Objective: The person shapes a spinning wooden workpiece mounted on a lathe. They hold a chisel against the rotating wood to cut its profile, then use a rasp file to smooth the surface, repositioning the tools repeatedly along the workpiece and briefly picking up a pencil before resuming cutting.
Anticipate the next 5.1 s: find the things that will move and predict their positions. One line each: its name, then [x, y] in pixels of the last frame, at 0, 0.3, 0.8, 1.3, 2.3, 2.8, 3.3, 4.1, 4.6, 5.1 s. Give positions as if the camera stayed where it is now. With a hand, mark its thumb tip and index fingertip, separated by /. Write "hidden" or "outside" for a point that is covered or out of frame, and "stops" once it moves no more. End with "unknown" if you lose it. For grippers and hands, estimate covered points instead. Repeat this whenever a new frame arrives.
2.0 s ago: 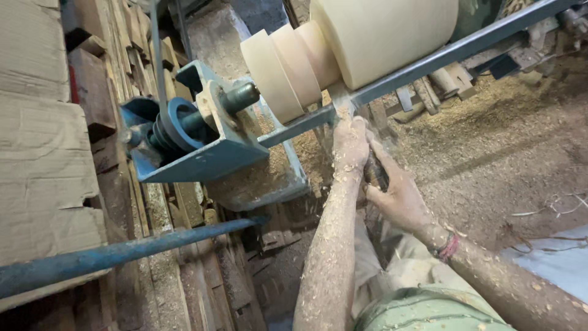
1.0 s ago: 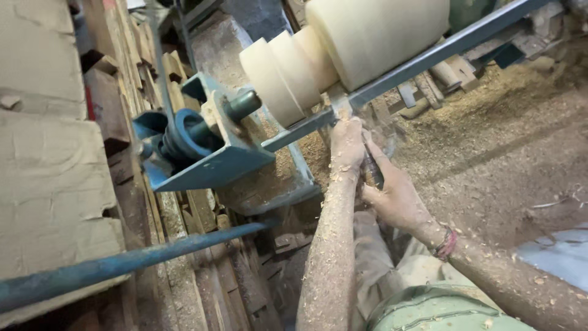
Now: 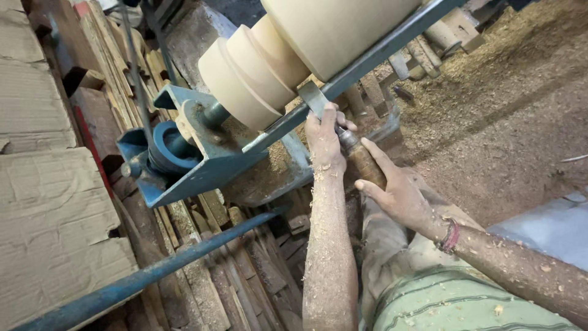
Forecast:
flat chisel with wooden handle: [348, 142] [350, 139] [356, 131] [365, 125] [354, 142] [351, 138] [349, 136] [355, 126] [358, 124] [352, 128]
left hand: [330, 105]/[335, 108] [325, 104]/[332, 107] [331, 97]/[344, 101] [351, 98]/[364, 100] [337, 107]/[347, 112] [330, 100]/[343, 106] [327, 96]/[343, 103] [342, 92]/[356, 96] [341, 89]/[355, 96] [333, 96]/[348, 101]
right hand: [358, 184]/[367, 138] [362, 180]/[366, 132] [368, 172]/[371, 124] [372, 165]/[373, 118] [374, 191]/[380, 146] [365, 186]/[371, 141] [362, 183]/[364, 134] [359, 176]/[358, 123] [369, 173]/[368, 120] [361, 180]/[361, 128]

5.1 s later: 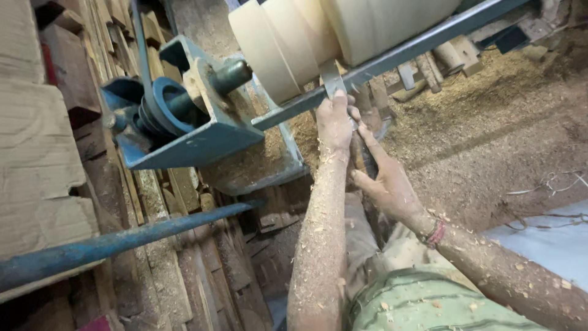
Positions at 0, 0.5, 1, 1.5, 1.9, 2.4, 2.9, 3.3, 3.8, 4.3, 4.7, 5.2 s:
flat chisel with wooden handle: [353, 127] [355, 124] [360, 123] [353, 125] [355, 125] [360, 123] [353, 126] [350, 128] [355, 128] [344, 135] stops
left hand: [339, 93]/[351, 102] [340, 89]/[353, 100] [345, 88]/[358, 97] [339, 88]/[351, 98] [341, 88]/[353, 95] [346, 84]/[359, 95] [340, 87]/[352, 99] [336, 90]/[351, 103] [339, 88]/[352, 100] [330, 98]/[342, 109] stops
right hand: [356, 177]/[364, 127] [356, 174]/[366, 126] [368, 171]/[372, 122] [352, 172]/[361, 121] [357, 173]/[364, 122] [365, 170]/[371, 116] [353, 175]/[361, 121] [352, 178]/[362, 125] [363, 177]/[368, 126] [352, 182]/[358, 131] [344, 189]/[352, 137] [343, 179]/[356, 118]

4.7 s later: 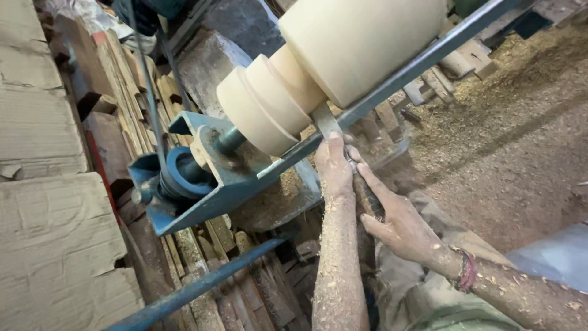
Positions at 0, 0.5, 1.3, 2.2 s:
flat chisel with wooden handle: [352, 165] [353, 165] [377, 183] [368, 156]
left hand: [332, 131]/[349, 139] [335, 128]/[350, 135] [356, 153]/[361, 154] [350, 127]/[363, 132]
right hand: [366, 221]/[366, 165] [361, 213]/[362, 151] [395, 226]/[393, 174] [382, 199]/[385, 155]

